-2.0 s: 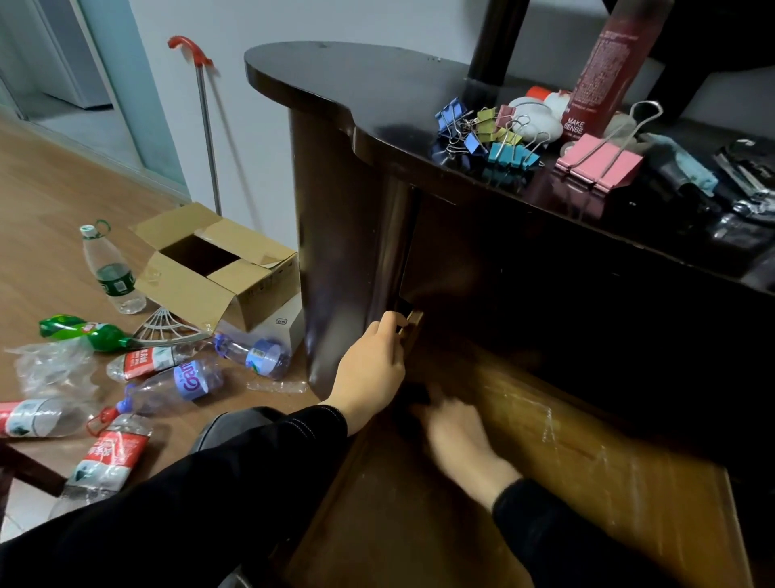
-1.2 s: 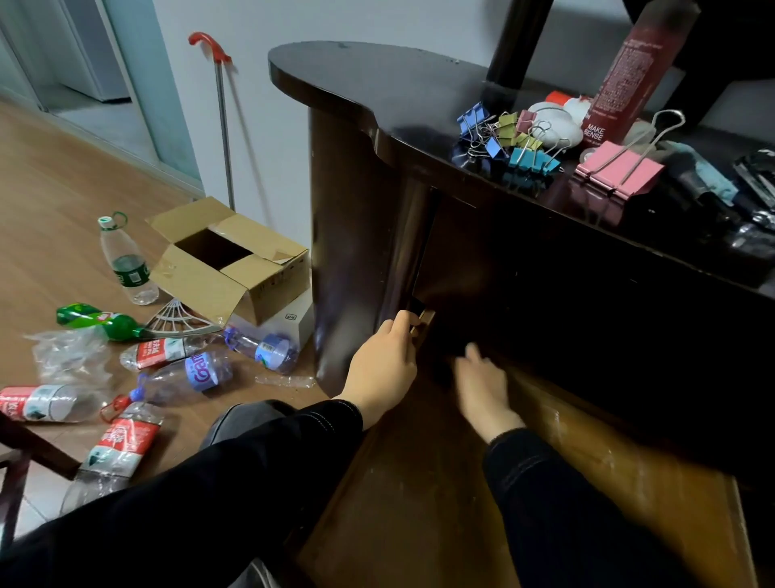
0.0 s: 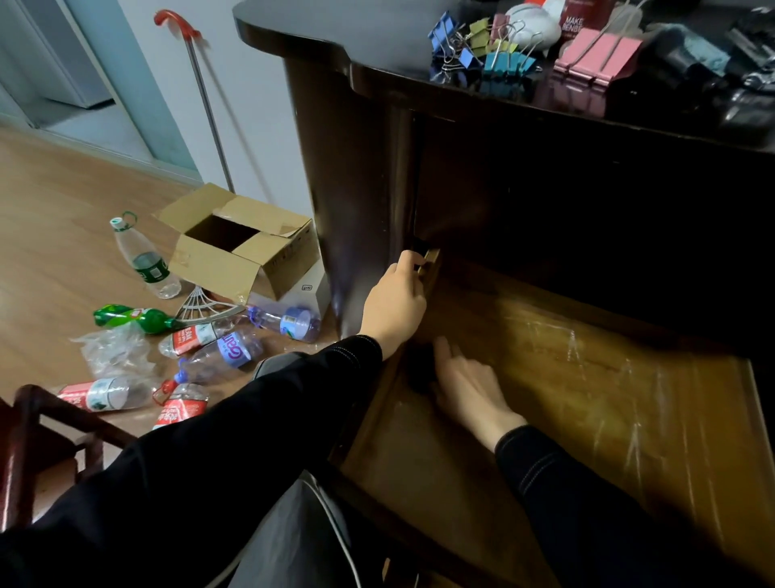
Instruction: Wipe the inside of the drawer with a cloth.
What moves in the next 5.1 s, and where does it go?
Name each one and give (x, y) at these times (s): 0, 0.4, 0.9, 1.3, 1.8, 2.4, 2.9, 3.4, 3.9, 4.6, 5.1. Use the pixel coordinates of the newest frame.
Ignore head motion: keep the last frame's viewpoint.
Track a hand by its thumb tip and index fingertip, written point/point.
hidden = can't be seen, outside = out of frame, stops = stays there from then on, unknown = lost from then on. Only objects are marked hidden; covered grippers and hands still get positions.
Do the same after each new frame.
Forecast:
dark purple cloth: (421, 366) (418, 375) (412, 385) (427, 374) (423, 399) (418, 411) (424, 396) (405, 421) (376, 466) (394, 481) (416, 445)
right hand: (443, 378)/(439, 335) (435, 381)/(415, 348) (425, 388)/(406, 360) (446, 384)/(424, 348) (438, 410)/(412, 377) (438, 415)/(409, 388) (440, 400)/(412, 370) (407, 429)/(396, 404) (403, 475)/(366, 462) (408, 487)/(379, 471) (434, 447)/(397, 425)

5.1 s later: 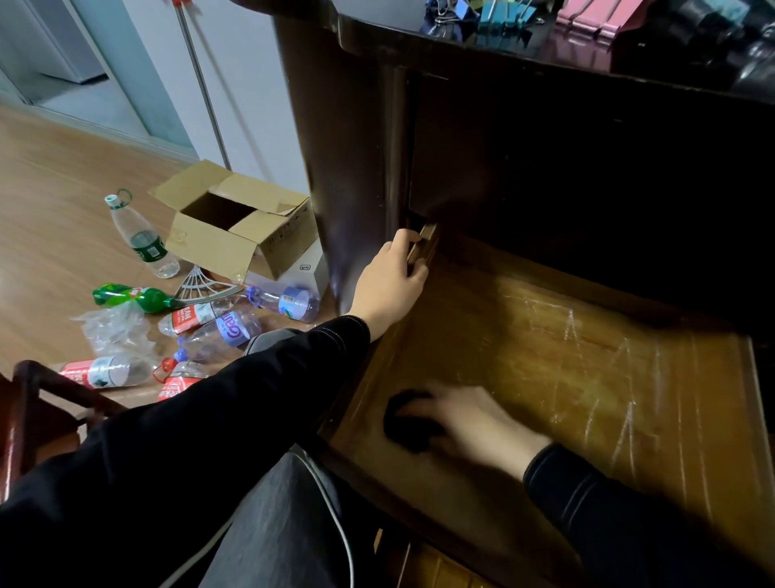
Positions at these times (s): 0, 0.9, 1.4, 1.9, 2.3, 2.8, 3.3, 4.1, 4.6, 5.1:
dark purple cloth: (409, 421) (428, 390) (455, 339) (481, 312) (475, 320) (484, 296) (472, 310) (463, 367) (451, 414) (441, 439)
right hand: (427, 422)/(391, 400) (449, 395)/(417, 373) (476, 344)/(449, 321) (494, 316)/(478, 294) (493, 328)/(473, 310) (501, 307)/(490, 275) (484, 337)/(473, 302) (488, 387)/(457, 366) (478, 427)/(437, 407) (469, 438)/(421, 423)

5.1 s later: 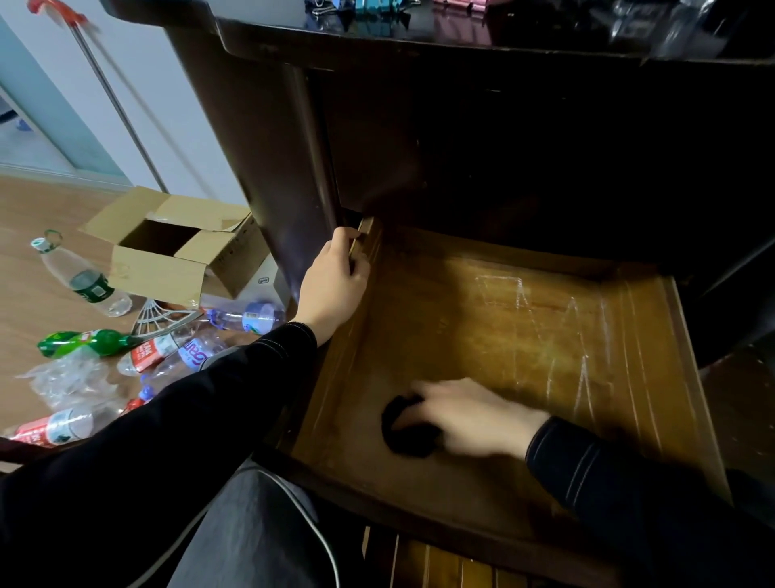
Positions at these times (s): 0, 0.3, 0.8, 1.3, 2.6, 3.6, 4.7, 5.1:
dark purple cloth: (409, 427) (414, 414) (377, 461) (394, 462) (433, 324) (460, 278) (445, 437) (442, 425)
right hand: (436, 421)/(388, 415) (438, 419)/(396, 408) (397, 460)/(358, 449) (416, 450)/(378, 448) (448, 326)/(424, 308) (471, 285)/(455, 263) (467, 442)/(433, 418) (463, 429)/(428, 418)

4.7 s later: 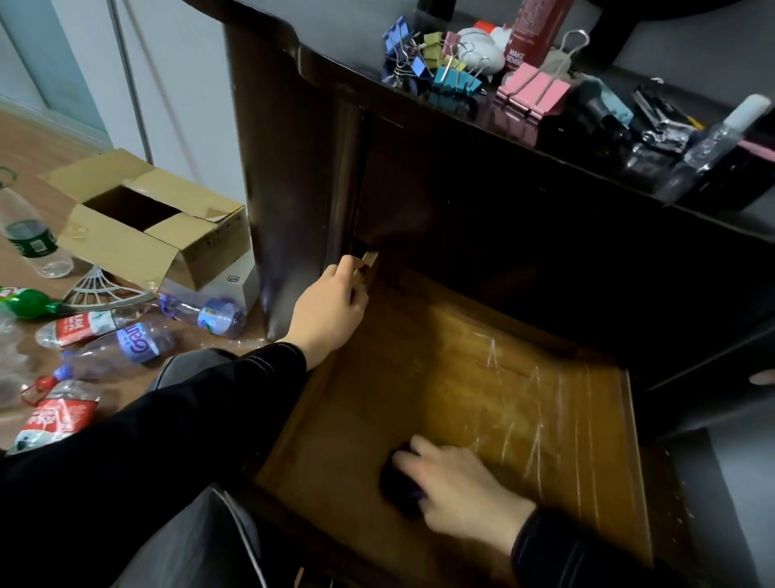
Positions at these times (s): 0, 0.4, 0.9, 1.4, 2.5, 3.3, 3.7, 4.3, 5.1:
dark purple cloth: (403, 483) (403, 470) (385, 520) (395, 537) (321, 500) (365, 334) (440, 394) (430, 359) (460, 337)
left hand: (361, 284)/(359, 268) (361, 285)/(360, 269) (362, 284)/(359, 269) (362, 285)/(358, 272) (359, 284)/(358, 265) (361, 284)/(358, 262) (418, 352)/(407, 336) (435, 344)/(429, 330) (453, 342)/(460, 317)
right hand: (424, 492)/(394, 461) (423, 478)/(391, 460) (417, 516)/(369, 515) (424, 525)/(394, 539) (346, 494)/(312, 498) (378, 347)/(368, 323) (427, 389)/(442, 365) (565, 423)/(556, 405) (575, 420)/(573, 411)

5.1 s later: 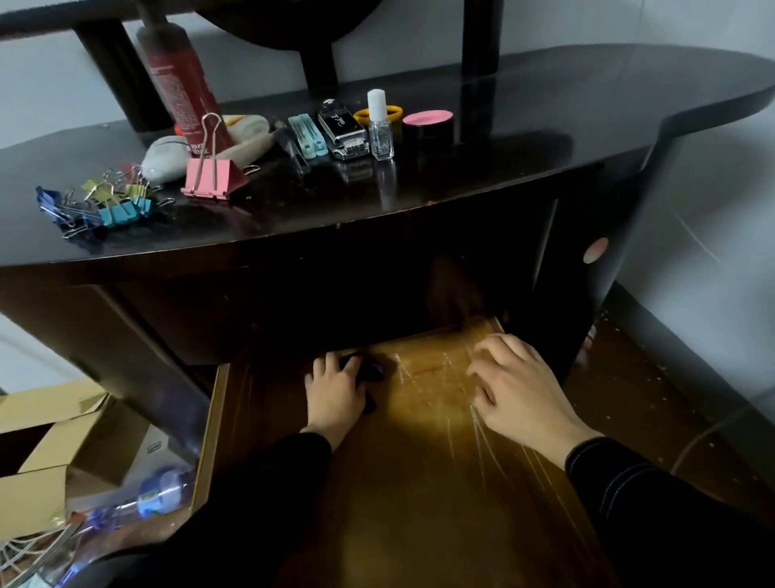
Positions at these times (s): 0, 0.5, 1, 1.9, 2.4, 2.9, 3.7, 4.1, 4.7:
dark purple cloth: (366, 373) (385, 398) (390, 434) (392, 380) (393, 407) (407, 448) (389, 416) (409, 448) (412, 496)
left hand: (360, 383)/(356, 355) (370, 404)/(382, 371) (371, 438)/(397, 406) (379, 382)/(389, 354) (372, 403)/(401, 381) (386, 445)/(416, 414) (365, 417)/(393, 388) (412, 462)/(413, 423) (411, 487)/(424, 465)
right hand: (479, 391)/(476, 382) (484, 378)/(483, 346) (480, 380)/(486, 368) (483, 381)/(488, 371) (482, 383)/(489, 374) (482, 380)/(491, 377) (486, 378)/(494, 378) stops

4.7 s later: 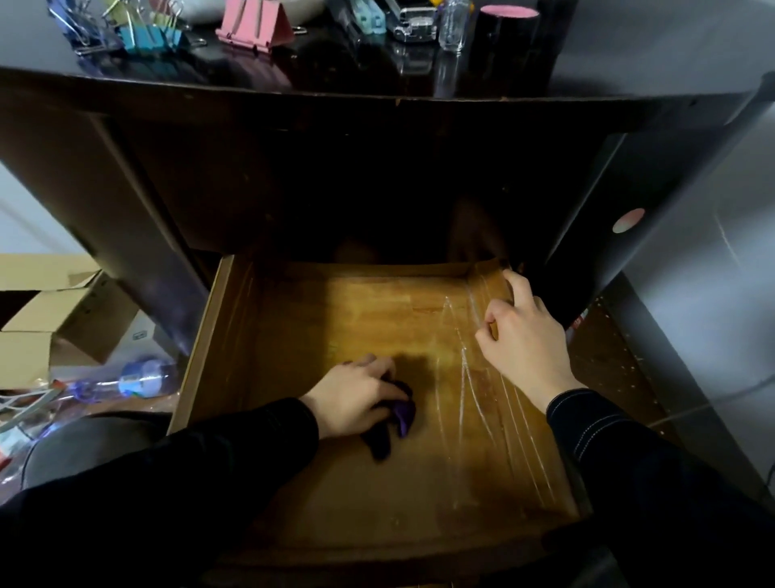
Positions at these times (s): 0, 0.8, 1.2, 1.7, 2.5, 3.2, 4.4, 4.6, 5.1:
dark purple cloth: (392, 416) (394, 403) (389, 367) (381, 365) (379, 450) (337, 496) (378, 514) (444, 506) (414, 457)
left hand: (393, 408)/(409, 392) (389, 398)/(406, 382) (398, 382)/(402, 351) (381, 371)/(372, 339) (373, 446)/(402, 427) (324, 486)/(355, 485) (363, 511)/(394, 503) (434, 504)/(463, 486) (409, 460)/(429, 438)

